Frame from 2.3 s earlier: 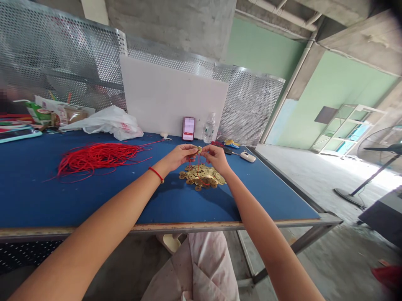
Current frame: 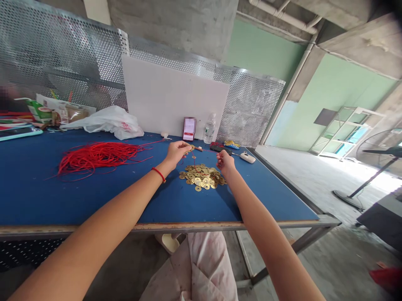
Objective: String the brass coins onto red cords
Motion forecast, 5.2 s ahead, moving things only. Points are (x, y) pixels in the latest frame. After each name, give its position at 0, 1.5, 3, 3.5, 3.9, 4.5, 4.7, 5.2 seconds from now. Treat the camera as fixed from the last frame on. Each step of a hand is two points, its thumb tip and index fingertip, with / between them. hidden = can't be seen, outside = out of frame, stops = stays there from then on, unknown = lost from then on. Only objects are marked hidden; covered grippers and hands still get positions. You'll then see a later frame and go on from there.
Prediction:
red cord strung with brass coins: (191, 150) (192, 153) (198, 155) (199, 155) (199, 155) (199, 156) stops
left hand: (194, 147)/(191, 148) (197, 151)/(194, 150) (200, 153)/(199, 154) (200, 153)/(199, 154) (200, 153)/(199, 153) (200, 154)/(199, 155) (199, 155)/(198, 155) (201, 158)/(200, 159)
right hand: (219, 154)/(219, 154) (217, 143)/(214, 143) (199, 159)/(202, 164) (202, 156)/(205, 161) (201, 158)/(204, 163) (201, 154)/(201, 163) (201, 156)/(205, 162) (201, 158)/(201, 158)

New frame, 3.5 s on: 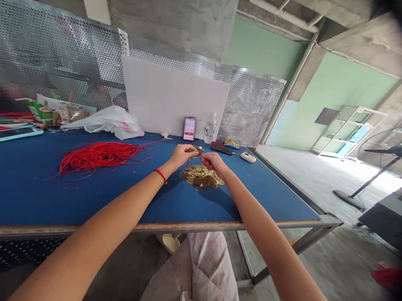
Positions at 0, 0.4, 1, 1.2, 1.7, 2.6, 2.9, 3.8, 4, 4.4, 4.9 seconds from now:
right hand: (202, 156)/(205, 161) (201, 158)/(205, 163) (201, 154)/(201, 163) (201, 155)/(206, 162) (201, 157)/(202, 158) (228, 150)/(230, 150) (223, 148)/(224, 148) (205, 147)/(205, 154) (202, 150)/(199, 153) (203, 152)/(200, 153) (205, 149)/(203, 153)

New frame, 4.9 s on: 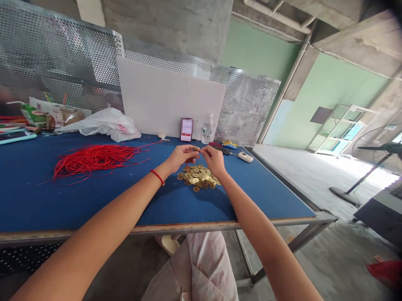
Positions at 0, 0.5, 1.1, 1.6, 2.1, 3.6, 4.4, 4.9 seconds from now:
red cord strung with brass coins: (195, 153) (194, 155) (192, 157) (190, 161) (190, 150) stops
left hand: (201, 153)/(199, 151) (200, 155)/(198, 152) (199, 157)/(195, 155) (198, 159)/(194, 158) (191, 150)/(188, 150) stops
right hand: (201, 150)/(200, 154) (203, 152)/(200, 155) (201, 154)/(200, 155) (202, 153)/(201, 158) (211, 149)/(210, 148) (195, 176)/(193, 170) (199, 174)/(195, 173) (202, 170)/(196, 170)

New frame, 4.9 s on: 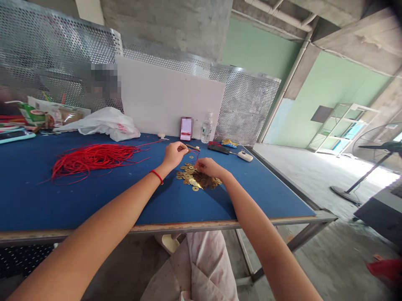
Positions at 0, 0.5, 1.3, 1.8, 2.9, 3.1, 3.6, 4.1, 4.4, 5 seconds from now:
brass coin: (196, 168) (199, 162) (204, 159) (203, 158) (203, 157) (203, 157) (204, 152) stops
right hand: (202, 169)/(195, 169) (200, 162)/(197, 162) (203, 153)/(202, 153) (203, 153)/(201, 153) (204, 152)/(201, 152) (203, 152)/(202, 152) (204, 150)/(203, 151) stops

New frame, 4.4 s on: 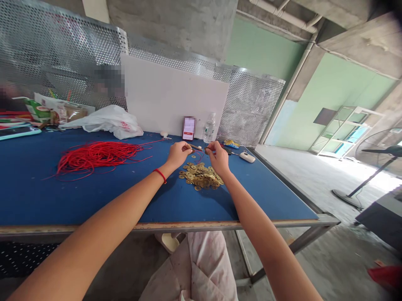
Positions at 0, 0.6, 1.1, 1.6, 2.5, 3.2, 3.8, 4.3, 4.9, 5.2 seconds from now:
red cord strung with brass coins: (195, 150) (195, 151) (196, 151) (199, 154) (197, 159) (195, 156) stops
left hand: (192, 150)/(191, 151) (192, 150)/(191, 151) (195, 152)/(194, 152) (201, 155)/(198, 154) (202, 156)/(199, 158) (199, 150)/(196, 152) stops
right hand: (208, 149)/(208, 150) (208, 150)/(208, 150) (208, 151)/(206, 151) (204, 154)/(201, 152) (201, 157)/(201, 152) (204, 150)/(202, 149) (207, 148)/(205, 148) (205, 154)/(203, 154) stops

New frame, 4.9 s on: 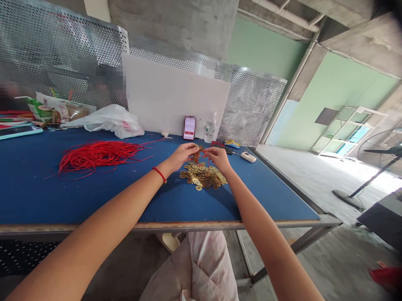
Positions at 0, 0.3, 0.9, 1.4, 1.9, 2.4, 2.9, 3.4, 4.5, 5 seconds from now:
left hand: (201, 149)/(199, 151) (201, 148)/(199, 150) (201, 148)/(199, 150) (205, 156)/(201, 159) (197, 148)/(194, 149) (196, 150)/(193, 151) (195, 149)/(193, 151) (196, 149)/(194, 151) (195, 150)/(193, 152) (196, 152)/(195, 154)
right hand: (205, 153)/(203, 153) (205, 153)/(203, 153) (204, 153)/(202, 153) (202, 154)/(204, 162) (224, 149)/(220, 148) (206, 154)/(203, 152) (202, 163)/(195, 163) (206, 163)/(197, 161) (210, 145)/(206, 147) (200, 159)/(199, 163)

